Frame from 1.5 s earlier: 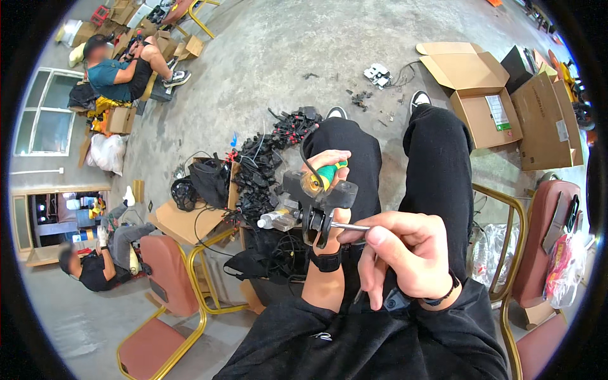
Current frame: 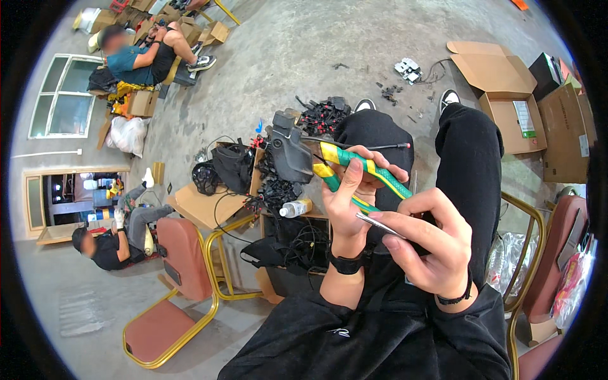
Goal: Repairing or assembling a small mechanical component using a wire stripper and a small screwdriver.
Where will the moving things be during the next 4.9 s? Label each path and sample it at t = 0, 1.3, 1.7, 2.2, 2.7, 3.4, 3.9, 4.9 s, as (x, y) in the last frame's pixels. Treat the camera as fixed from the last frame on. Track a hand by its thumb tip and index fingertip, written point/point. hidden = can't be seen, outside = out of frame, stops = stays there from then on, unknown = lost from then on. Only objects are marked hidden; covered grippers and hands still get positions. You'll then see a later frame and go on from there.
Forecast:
black brake lever assembly with cable: (290, 152) (365, 203) (383, 211) (399, 210) (402, 214) (370, 201) (372, 204) (390, 203)
green and yellow pliers: (350, 175) (368, 173) (372, 172) (370, 180) (372, 183) (367, 170) (368, 173) (363, 175)
silver L-shaped hex key: (385, 227) (408, 239) (461, 191) (459, 184) (434, 236) (417, 229) (446, 190) (471, 199)
left hand: (353, 160)/(364, 150) (385, 169)/(379, 159) (384, 168)/(377, 155) (387, 173)/(376, 147) (394, 180)/(383, 155) (387, 166)/(373, 152) (382, 169)/(373, 155) (385, 174)/(384, 150)
right hand: (390, 239)/(380, 216) (406, 254)/(397, 224) (413, 237)/(411, 215) (423, 240)/(422, 214) (436, 236)/(417, 240) (408, 240)/(404, 218) (402, 245)/(399, 218) (420, 239)/(416, 216)

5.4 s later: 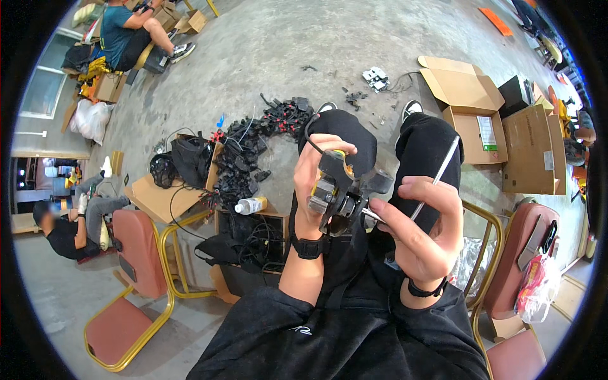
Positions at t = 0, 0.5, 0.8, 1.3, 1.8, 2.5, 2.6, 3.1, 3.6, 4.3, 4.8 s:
black brake lever assembly with cable: (347, 195) (342, 193) (346, 195) (339, 196) (332, 193) (340, 198) (339, 197) (345, 198) (331, 194) (336, 198) (344, 202)
silver L-shaped hex key: (429, 188) (427, 189) (436, 197) (383, 225) (375, 222) (379, 227) (379, 228) (388, 228) (371, 226) (417, 191) (384, 229)
left hand: (338, 171)/(347, 147) (345, 163)/(346, 151) (348, 162)/(340, 145) (341, 158)/(336, 147) (338, 160)/(335, 147) (340, 162)/(337, 149) (340, 162)/(337, 150) (339, 164)/(337, 149) (336, 159)/(334, 148) (339, 165)/(336, 151) (338, 169)/(336, 154)
right hand: (383, 226)/(376, 203) (384, 229)/(374, 204) (386, 226)/(381, 203) (374, 245)/(371, 218) (366, 233)/(363, 208) (365, 240)/(366, 208) (369, 240)/(369, 213) (397, 219)/(364, 246) (365, 234)/(361, 212) (366, 230)/(369, 201) (390, 229)/(368, 233)

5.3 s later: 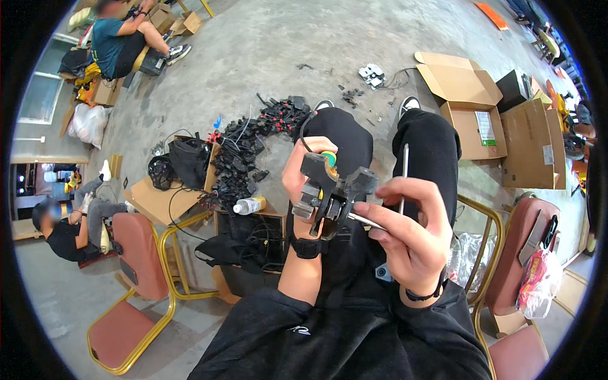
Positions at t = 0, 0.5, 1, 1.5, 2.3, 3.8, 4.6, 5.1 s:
black brake lever assembly with cable: (333, 194) (342, 197) (346, 196) (349, 199) (344, 194) (337, 192) (341, 192) (330, 192)
silver L-shaped hex key: (403, 195) (423, 189) (386, 222) (385, 222) (406, 193) (409, 192) (386, 221) (380, 224)
right hand: (360, 235)/(358, 204) (382, 214)/(375, 192) (370, 232)/(373, 199) (387, 223)/(369, 220) (373, 226)/(372, 199) (368, 236)/(389, 195) (376, 231)/(368, 205) (382, 224)/(371, 215)

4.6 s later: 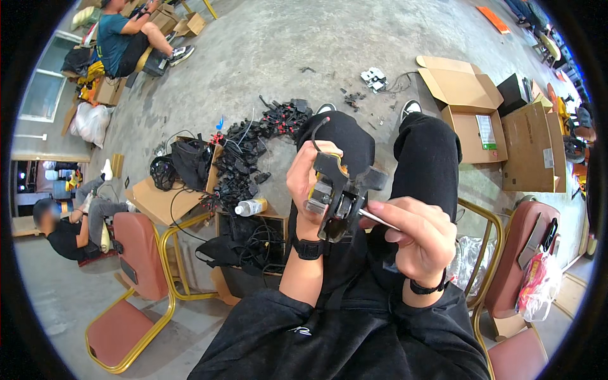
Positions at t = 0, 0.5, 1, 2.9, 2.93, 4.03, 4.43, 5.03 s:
black brake lever assembly with cable: (342, 195) (331, 194) (330, 194) (336, 196) (334, 196) (340, 190) (348, 190) (364, 196)
green and yellow pliers: (334, 160) (329, 161) (328, 161) (332, 162) (330, 162) (318, 172) (321, 185) (331, 179)
silver L-shaped hex key: (386, 223) (380, 226) (399, 196) (386, 220) (384, 221) (384, 219) (393, 213) (400, 222)
left hand: (338, 168)/(333, 153) (333, 165)/(331, 155) (334, 165)/(332, 156) (332, 165)/(332, 155) (332, 165)/(332, 154) (339, 161)/(335, 154) (341, 165)/(333, 154) (352, 195)/(340, 154)
right hand: (376, 233)/(368, 207) (382, 226)/(372, 217) (370, 232)/(363, 210) (385, 223)/(375, 216) (381, 224)/(374, 214) (380, 233)/(366, 219) (416, 200)/(376, 239) (412, 204)/(406, 258)

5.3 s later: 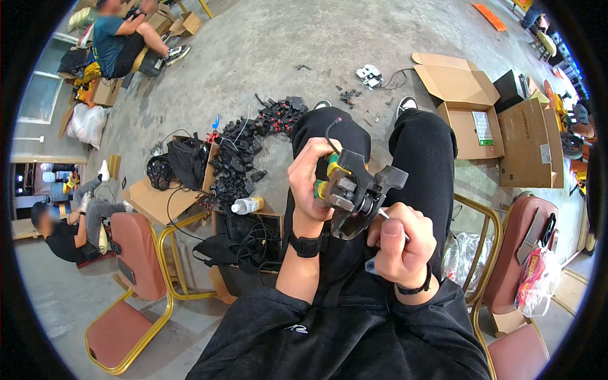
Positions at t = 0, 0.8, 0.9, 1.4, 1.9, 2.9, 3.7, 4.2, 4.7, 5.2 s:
black brake lever assembly with cable: (359, 192) (340, 193) (334, 195) (341, 199) (341, 195) outside (342, 17) (354, 16) (361, 23) (365, 18)
green and yellow pliers: (328, 175) (321, 171) (329, 160) (322, 177) (316, 181) (328, 19) (335, 44) (337, 47) (329, 35) (328, 30)
silver L-shaped hex key: (394, 224) (391, 219) (388, 233) (378, 234) (379, 227) (423, 4) (384, 33) (402, 28) (424, 38) (401, 26)
left hand: (350, 179)/(335, 152) (336, 165)/(333, 152) (333, 164)/(331, 153) (337, 179)/(337, 156) (337, 169)/(334, 154) (330, 5)/(345, 15) (313, 17)/(346, 39) (317, 16)/(349, 43) (333, 19)/(337, 40) (339, 24)/(339, 27)
right hand: (383, 218)/(376, 236) (411, 199)/(399, 258) (407, 230)/(380, 261) (364, 236)/(367, 214) (361, 232)/(369, 208) outside/(426, 13) (375, 40)/(374, 24) (399, 31)/(391, 21) (398, 48)/(392, 19) (392, 32)/(391, 16)

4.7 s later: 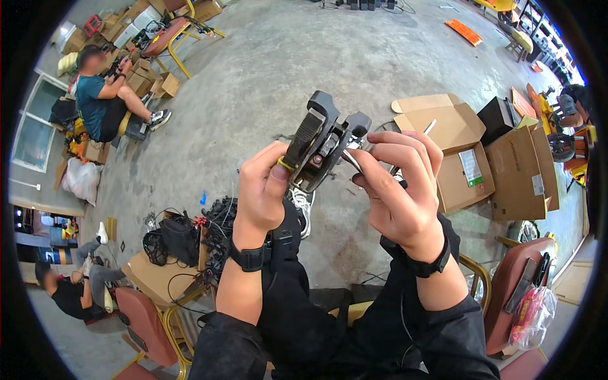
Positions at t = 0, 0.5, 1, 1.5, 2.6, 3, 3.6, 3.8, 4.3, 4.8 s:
black brake lever assembly with cable: (322, 140) (325, 133) (325, 121) (313, 115) (319, 119) (326, 122) (323, 122) (323, 118) (324, 115) (317, 125)
green and yellow pliers: (286, 166) (283, 162) (291, 144) (287, 171) (291, 177) (294, 174) (292, 172) (294, 168) (294, 165) (280, 145)
silver L-shaped hex key: (395, 169) (368, 149) (377, 180) (368, 140) (366, 145) (364, 147) (380, 144) (381, 143) (365, 160) (369, 188)
left hand: (282, 161)/(299, 155) (293, 159)/(297, 147) (292, 146)/(292, 147) (272, 140)/(300, 161) (274, 142)/(309, 162) (285, 143)/(307, 169) (285, 143)/(302, 170) (285, 143)/(303, 169) (285, 144)/(304, 160) (284, 146)/(284, 135)
right hand: (364, 181)/(354, 154) (357, 159)/(355, 138) (390, 131)/(341, 146) (362, 148)/(361, 130) (360, 153)/(359, 129) (364, 152)/(359, 130) (366, 154)/(360, 127) (381, 158)/(365, 126) (367, 151)/(349, 129) (378, 147)/(341, 158)

